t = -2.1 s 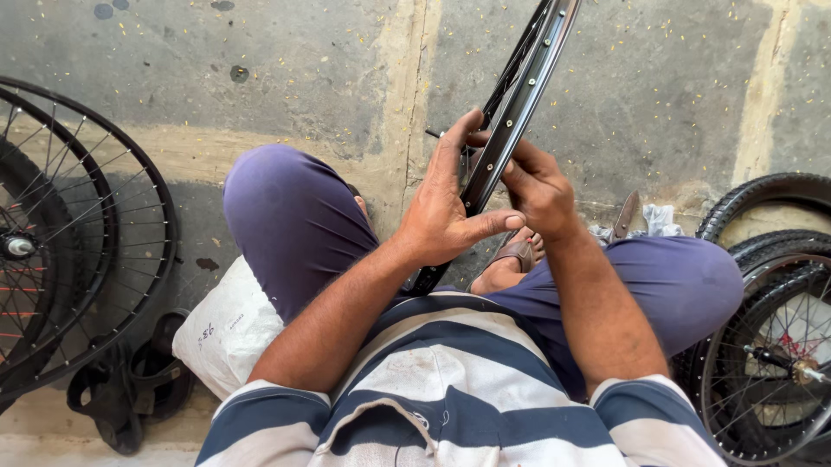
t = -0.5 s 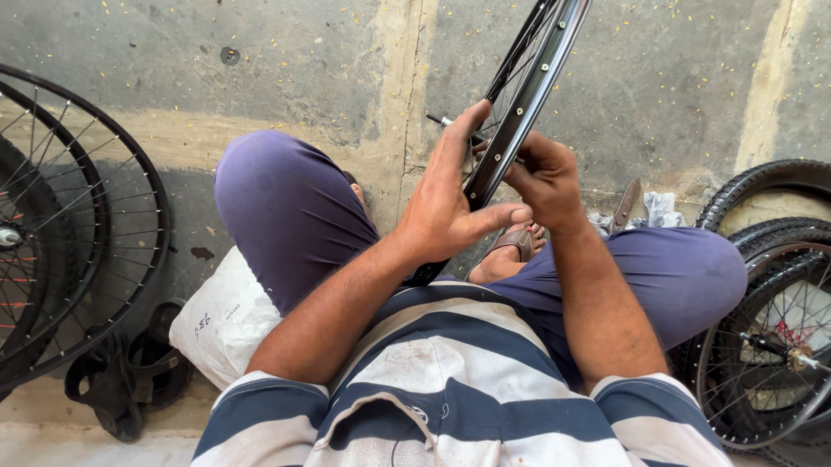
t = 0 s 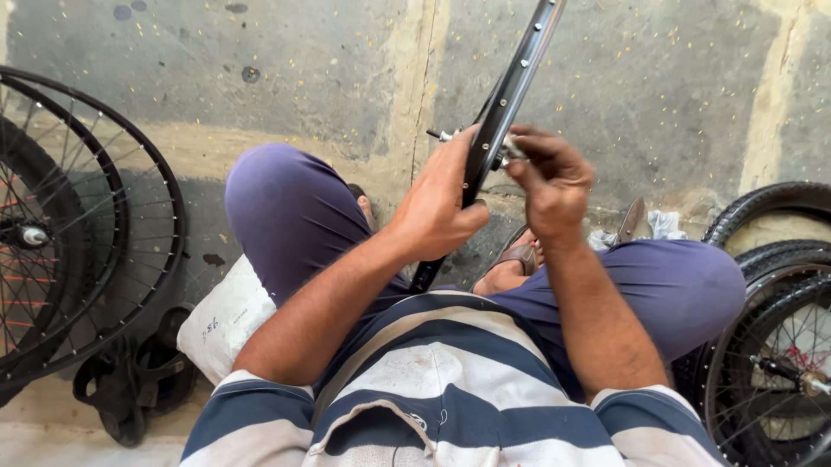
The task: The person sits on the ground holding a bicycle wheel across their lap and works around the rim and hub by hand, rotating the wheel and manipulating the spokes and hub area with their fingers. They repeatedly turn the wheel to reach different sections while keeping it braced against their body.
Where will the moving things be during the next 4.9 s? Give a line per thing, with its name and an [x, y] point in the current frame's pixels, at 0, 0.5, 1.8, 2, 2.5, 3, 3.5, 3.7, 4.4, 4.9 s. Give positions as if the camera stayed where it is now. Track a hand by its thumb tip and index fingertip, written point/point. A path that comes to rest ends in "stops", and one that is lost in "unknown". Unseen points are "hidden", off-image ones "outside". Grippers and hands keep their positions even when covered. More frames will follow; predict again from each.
black spoked bicycle wheel: [488, 145] [494, 151] [514, 152] [514, 151] [513, 146] [515, 143] [512, 141] [508, 139] [485, 132] [479, 129]
small silver spoke wrench: [510, 148] hidden [516, 143] [515, 146] [510, 153] [520, 148] [542, 156] [527, 152] hidden hidden
left hand: [474, 208]/[472, 128] [494, 216]/[477, 112] [506, 142]/[534, 153] [522, 139]/[543, 158] [472, 108]/[535, 162] [509, 155]/[537, 155] [480, 126]/[522, 137] [476, 112]/[520, 126] [491, 191]/[473, 91] [489, 186]/[464, 86]
right hand: [513, 163]/[523, 144] [511, 167]/[502, 130] [514, 178]/[525, 131] [521, 185]/[523, 128] [488, 154]/[529, 155] [536, 171]/[530, 129] [500, 143]/[530, 133] [485, 142]/[539, 151] [507, 115]/[490, 98] [493, 132]/[492, 110]

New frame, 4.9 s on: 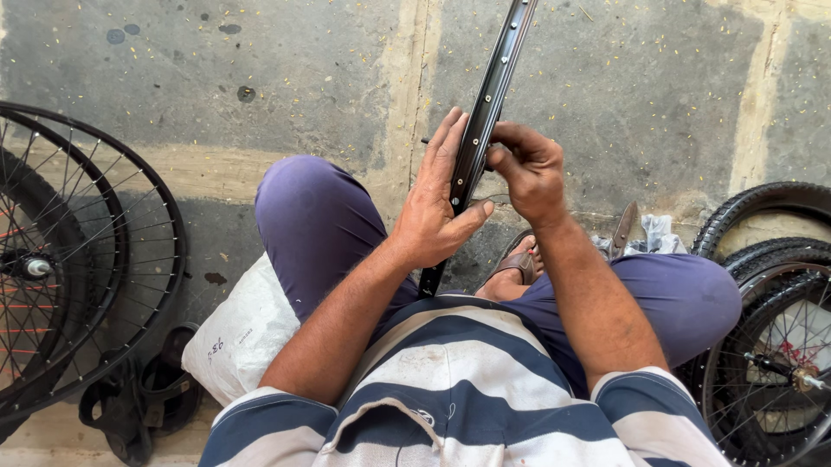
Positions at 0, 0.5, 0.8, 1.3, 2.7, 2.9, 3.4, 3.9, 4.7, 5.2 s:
black spoked bicycle wheel: [476, 152] [478, 145] [469, 148] [475, 152] [474, 154] [471, 154] [505, 163] [512, 162] [507, 161] [505, 148]
left hand: [488, 208]/[462, 114] [487, 208]/[462, 114] [484, 204]/[454, 111] [486, 209]/[460, 116] [467, 190]/[459, 123] [453, 138]/[479, 125] [508, 125]/[532, 128] [522, 123]/[546, 132] [527, 115]/[551, 134] [469, 121]/[533, 148]
right hand: [490, 153]/[488, 131] [493, 154]/[486, 139] [480, 157]/[479, 139] [497, 154]/[490, 133] [473, 173]/[482, 133] [479, 169]/[490, 131] [525, 155]/[542, 131] [543, 164]/[551, 138] [533, 161]/[536, 126] [515, 155]/[526, 134]

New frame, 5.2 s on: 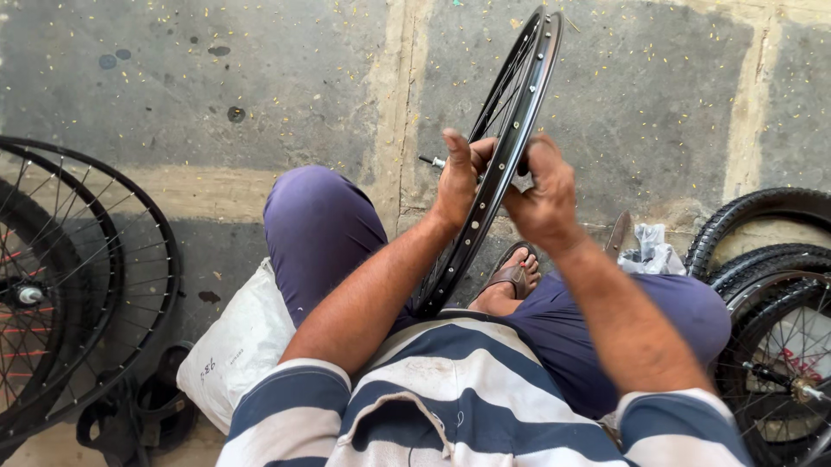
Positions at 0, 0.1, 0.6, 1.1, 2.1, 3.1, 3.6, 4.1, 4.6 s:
black spoked bicycle wheel: [484, 171] [485, 172] [489, 177] [484, 182] [478, 204] [481, 221] [475, 204] [485, 195] [487, 194]
left hand: [448, 145]/[515, 168] [445, 137]/[516, 168] [521, 230]/[493, 143] [491, 250]/[478, 162] [468, 262]/[476, 171] [458, 255]/[466, 164] [447, 250]/[452, 162] [451, 260]/[468, 167] [450, 254]/[457, 161]
right hand: [493, 178]/[503, 159] [475, 179]/[507, 170] [506, 169]/[519, 155] [502, 180]/[498, 164] [488, 204]/[482, 166] [492, 184]/[491, 166] [487, 188]/[484, 173] [503, 198]/[503, 178] [494, 177]/[485, 175]

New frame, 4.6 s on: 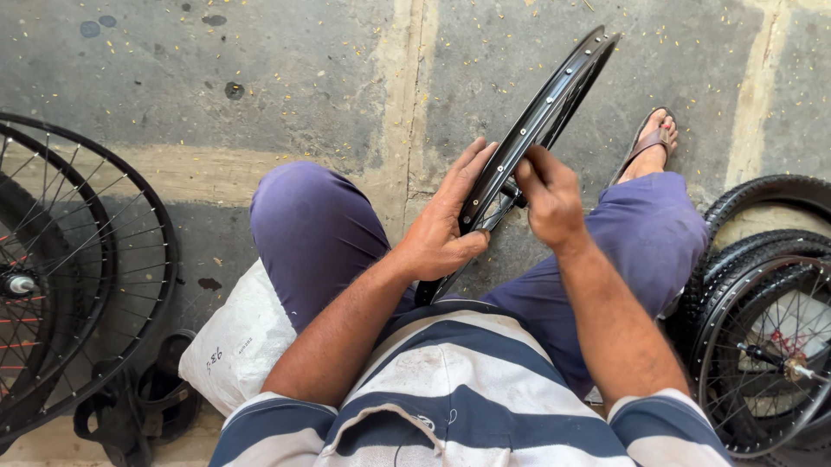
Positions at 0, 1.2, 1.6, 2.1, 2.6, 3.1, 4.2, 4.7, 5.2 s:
left hand: [478, 241]/[490, 144] [481, 240]/[493, 144] [481, 242]/[501, 148] [481, 241]/[495, 147] [519, 199]/[504, 122] [484, 267]/[485, 198] [482, 267]/[479, 191] stops
right hand: [518, 161]/[508, 159] [505, 179]/[513, 166] [521, 176]/[507, 157] [503, 182]/[510, 160] [517, 161]/[514, 152] [517, 193]/[524, 179] [490, 179]/[532, 170] [531, 183]/[507, 163] [486, 174]/[529, 170]

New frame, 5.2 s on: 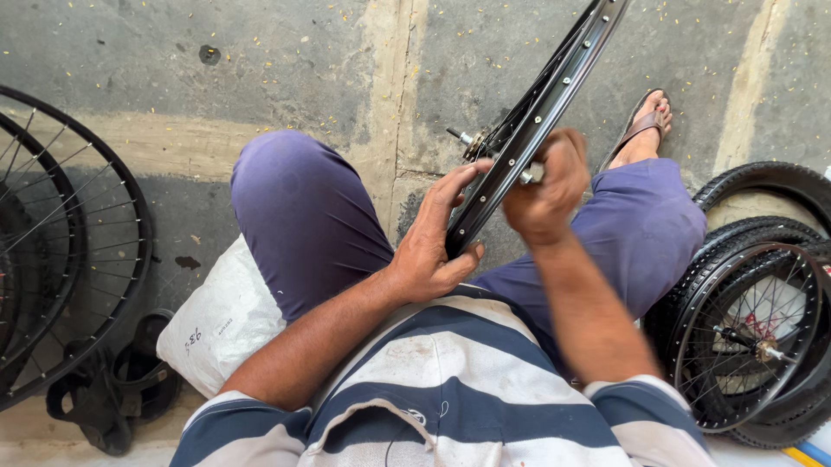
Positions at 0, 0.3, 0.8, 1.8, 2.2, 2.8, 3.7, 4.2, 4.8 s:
black spoked bicycle wheel: [504, 156] [508, 150] [504, 157] [509, 157] [511, 162] [507, 158] [513, 160] [509, 91] [499, 90]
small silver spoke wrench: hidden hidden [543, 156] hidden hidden hidden [566, 120] [716, 155] [602, 144]
left hand: [474, 251]/[470, 171] [506, 226]/[485, 133] [475, 244]/[469, 192] [480, 250]/[479, 200] [482, 253]/[481, 202] [479, 252]/[478, 196] [482, 236]/[491, 191] [507, 88]/[530, 75] [468, 140]/[465, 46]
right hand: [479, 153]/[524, 150] [508, 165]/[517, 145] [532, 161]/[541, 145] [488, 144]/[541, 157] [540, 150]/[518, 128] [515, 169]/[521, 131] [583, 140]/[584, 125] [712, 177]/[730, 163] [598, 161]/[613, 146]

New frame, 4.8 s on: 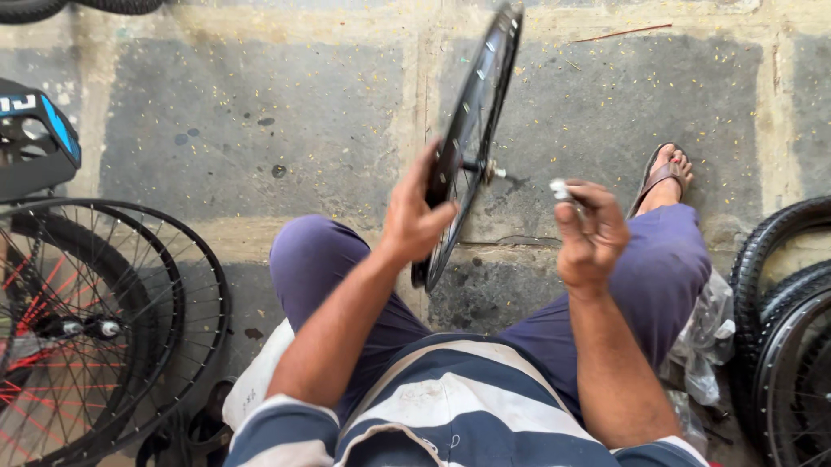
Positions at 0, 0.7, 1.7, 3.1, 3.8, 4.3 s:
black spoked bicycle wheel: [467, 162] [498, 196] [490, 211] [491, 210] [477, 201] [479, 199]
small silver spoke wrench: [562, 192] [532, 182] [528, 185] hidden hidden hidden
left hand: [449, 203]/[435, 136] [506, 240]/[482, 154] [462, 303]/[460, 245] [485, 267]/[465, 201] [474, 267]/[445, 200] [479, 267]/[448, 201]
right hand: [562, 206]/[573, 193] [535, 191]/[539, 180] [528, 191]/[515, 175] [524, 178]/[504, 159] [507, 180]/[486, 163] [481, 170]/[516, 182]

